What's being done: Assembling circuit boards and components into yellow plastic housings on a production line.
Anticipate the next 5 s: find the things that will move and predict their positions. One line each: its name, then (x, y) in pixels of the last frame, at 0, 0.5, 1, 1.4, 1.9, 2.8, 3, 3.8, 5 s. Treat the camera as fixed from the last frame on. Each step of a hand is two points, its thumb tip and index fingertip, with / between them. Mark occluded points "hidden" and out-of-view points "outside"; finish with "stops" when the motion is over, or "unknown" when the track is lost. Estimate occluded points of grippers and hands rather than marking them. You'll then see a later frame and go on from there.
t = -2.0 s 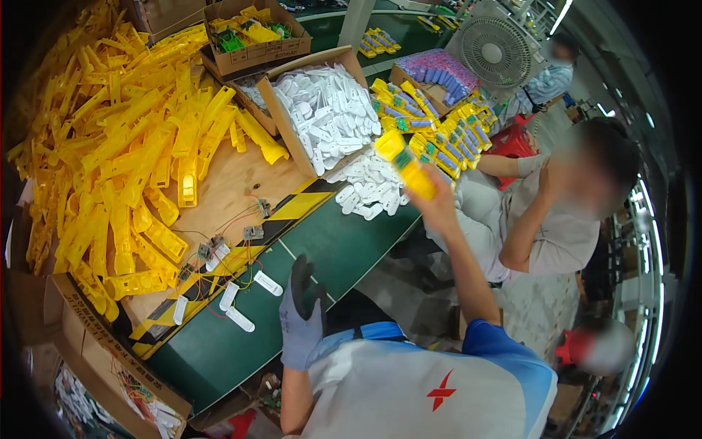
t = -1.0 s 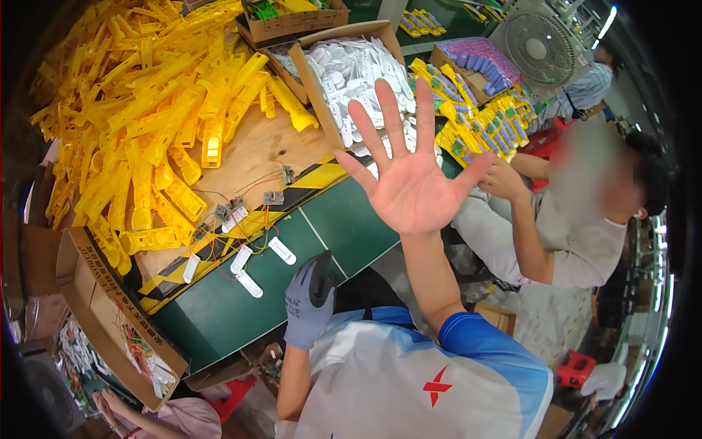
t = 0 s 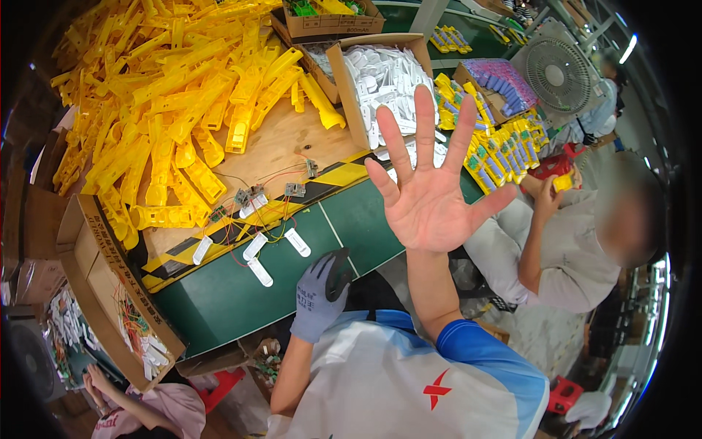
left hand: (345, 280)/(342, 252) (282, 292)/(283, 275) (296, 290)/(284, 282) (290, 284)/(281, 277) (298, 287)/(292, 268) (321, 293)/(316, 265) (317, 292)/(316, 269) (292, 275)/(291, 253) (271, 283)/(270, 258)
right hand: (524, 195)/(472, 101) (389, 366)/(376, 317) (471, 265)/(409, 274) (392, 234)/(376, 212) (346, 265)/(361, 233) (330, 280)/(350, 254) (324, 279)/(343, 254) (311, 267)/(321, 243) (385, 192)/(326, 193)

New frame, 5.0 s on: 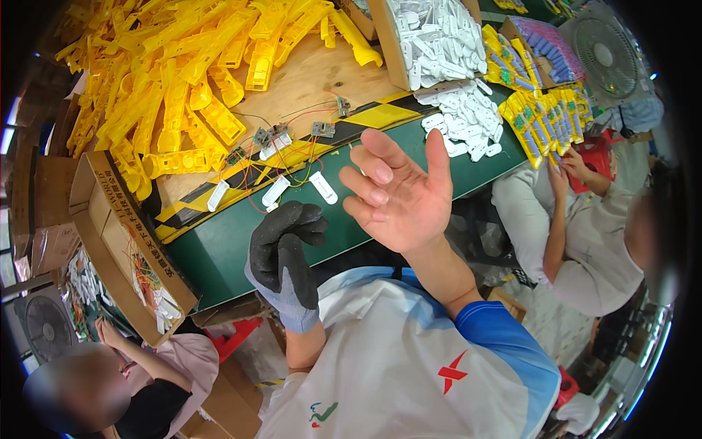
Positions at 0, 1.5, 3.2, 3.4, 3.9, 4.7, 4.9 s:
wired circuit board with white module: (218, 194) (218, 194) (218, 194) (218, 194) (218, 194) (189, 211) (188, 203)
wired circuit board with white module: (280, 213) (280, 213) (280, 213) (280, 213) (260, 221) stops
left hand: (288, 236)/(290, 207) (305, 242)/(307, 213) (304, 232)/(291, 209) (306, 228)/(292, 207) (274, 235)/(251, 211) (183, 251)/(149, 229) (187, 230)/(162, 210)
right hand: (431, 138)/(360, 132) (410, 185)/(355, 175) (432, 145)/(412, 169) (423, 144)/(406, 168) (334, 192)/(332, 181) (255, 198)/(245, 182) (278, 195)/(275, 182)

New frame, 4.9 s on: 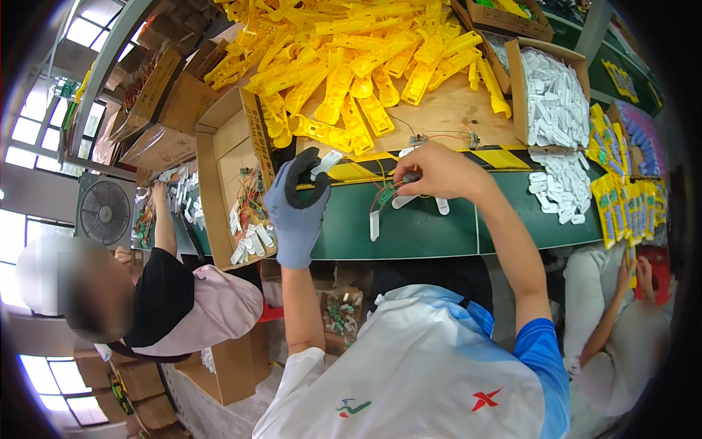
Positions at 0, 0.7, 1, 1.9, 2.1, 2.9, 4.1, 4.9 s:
yellow plastic housing: (322, 133) (322, 133) (322, 133) (321, 155) (316, 162) (383, 216) (337, 146) (371, 150)
yellow plastic housing: (356, 126) (356, 126) (356, 126) (361, 165) (348, 187) stops
wired circuit board with white module: (327, 165) (364, 188) (408, 220) (463, 205) (453, 219) (433, 211) hidden (441, 197)
wired circuit board with white module: (380, 205) (401, 152) stops
left hand: (326, 180)/(314, 155) (345, 200)/(333, 171) (376, 216)/(381, 186) (341, 164)/(303, 161) (334, 179)/(302, 174) (407, 219)/(386, 196) (391, 177)/(358, 154) (390, 184)/(370, 150)
right hand: (404, 188)/(405, 178) (400, 180)/(385, 169) (410, 217)/(414, 222) (467, 192)/(463, 203) (455, 210)/(452, 217) (427, 209)/(432, 213) (477, 216)/(472, 186) (456, 199)/(441, 210)

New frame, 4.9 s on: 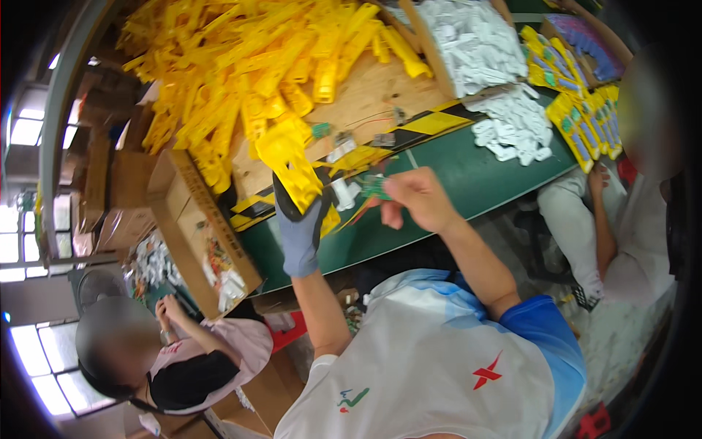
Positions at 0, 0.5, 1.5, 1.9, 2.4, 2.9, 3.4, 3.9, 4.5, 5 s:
yellow plastic housing: (291, 170) (339, 204) (359, 201) (359, 203) (360, 203) (357, 204) (363, 209) (382, 197) (379, 193) (367, 188)
wired circuit board with white module: (375, 188) (357, 193) (363, 187) (360, 188) (361, 188) (360, 189) (363, 199) (387, 185) stops
small white plastic cover: hidden hidden hidden hidden hidden hidden hidden (488, 151) (400, 180) (402, 181)
left hand: (319, 196)/(289, 172) (349, 206)/(333, 190) (343, 194)/(369, 186) (353, 197)/(361, 188) (352, 199)/(356, 188) (351, 194)/(357, 188) (369, 199)/(367, 192) (380, 187)/(383, 180) (390, 195)/(373, 175) (389, 194)/(374, 171)
right hand: (382, 190)/(373, 205) (365, 201)/(363, 196) (372, 186)/(370, 179) (371, 185)/(371, 182) (371, 188)/(378, 193) (370, 189)/(377, 194) (472, 154)/(472, 148) (471, 152)/(476, 146) (403, 190)/(401, 179) (405, 195)/(397, 171)

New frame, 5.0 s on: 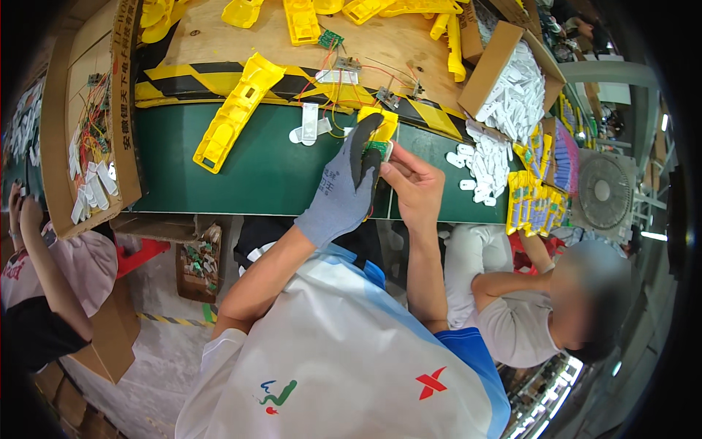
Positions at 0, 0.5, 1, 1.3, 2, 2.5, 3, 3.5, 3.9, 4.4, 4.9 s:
yellow plastic housing: (375, 143) (368, 156) (425, 171) (522, 185) hidden hidden hidden hidden hidden hidden hidden
yellow plastic housing: (237, 113) (237, 113) (237, 113) (237, 113) (222, 109) (228, 112) outside outside outside outside outside
wired circuit board with white module: (376, 148) (372, 150) (423, 184) (527, 182) hidden hidden hidden hidden hidden hidden hidden
wired circuit board with white module: (418, 89) (418, 89) (418, 89) (418, 89) (418, 89) (467, 58) outside outside outside outside outside
small white plastic cover: (387, 153) (381, 150) (437, 177) hidden hidden hidden hidden hidden hidden hidden hidden
left hand: (375, 159)/(372, 125) (367, 160)/(370, 143) (416, 197)/(421, 149) (382, 235)/(402, 188) (233, 146)/(203, 122) (247, 127)/(227, 100) outside outside outside outside outside
right hand: (382, 168)/(388, 140) (379, 167)/(382, 142) (418, 218)/(449, 168) (506, 200)/(520, 193) (443, 120)/(456, 101) (462, 66)/(470, 59) (499, 14)/(508, 5) outside outside outside outside

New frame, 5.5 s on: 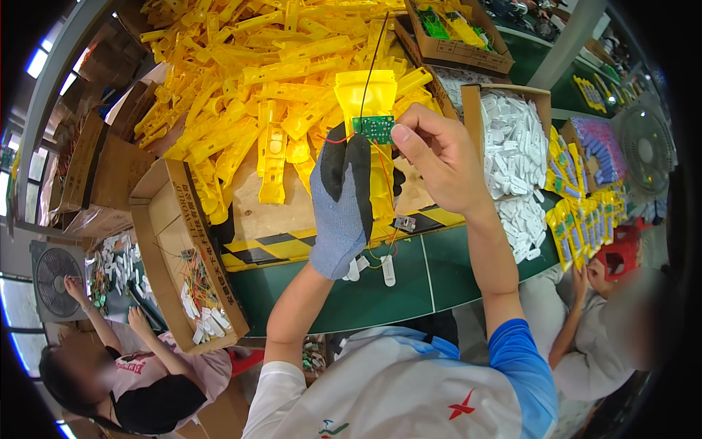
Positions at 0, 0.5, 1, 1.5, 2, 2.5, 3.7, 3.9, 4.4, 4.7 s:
yellow plastic housing: (372, 143) (367, 146) (377, 147) (312, 136) (294, 140) (338, 147) (367, 161) (353, 147) (319, 133) (318, 134)
wired circuit board with white module: (374, 130) (366, 131) (375, 129) (305, 117) (275, 118) (331, 129) (364, 148) (352, 140) (322, 138) (326, 138)
small white plastic cover: hidden hidden hidden hidden hidden hidden (414, 172) (394, 163) (359, 144) (348, 133)
left hand: (358, 140)/(370, 141) (355, 140)/(363, 137) (382, 155)/(371, 132) (309, 122)/(320, 116) (270, 118)/(290, 114) (338, 134)/(337, 115) (372, 161)/(359, 123) (358, 160)/(335, 113) (333, 150)/(311, 109) (332, 149)/(317, 115)
right hand: (394, 134)/(400, 147) (387, 136)/(392, 145) (396, 131)/(403, 143) (365, 181)/(353, 150) (377, 251)/(351, 221) (463, 167)/(464, 141) (399, 182)/(403, 173) (385, 174)/(390, 162) (358, 167)/(353, 116) (354, 160)/(349, 110)

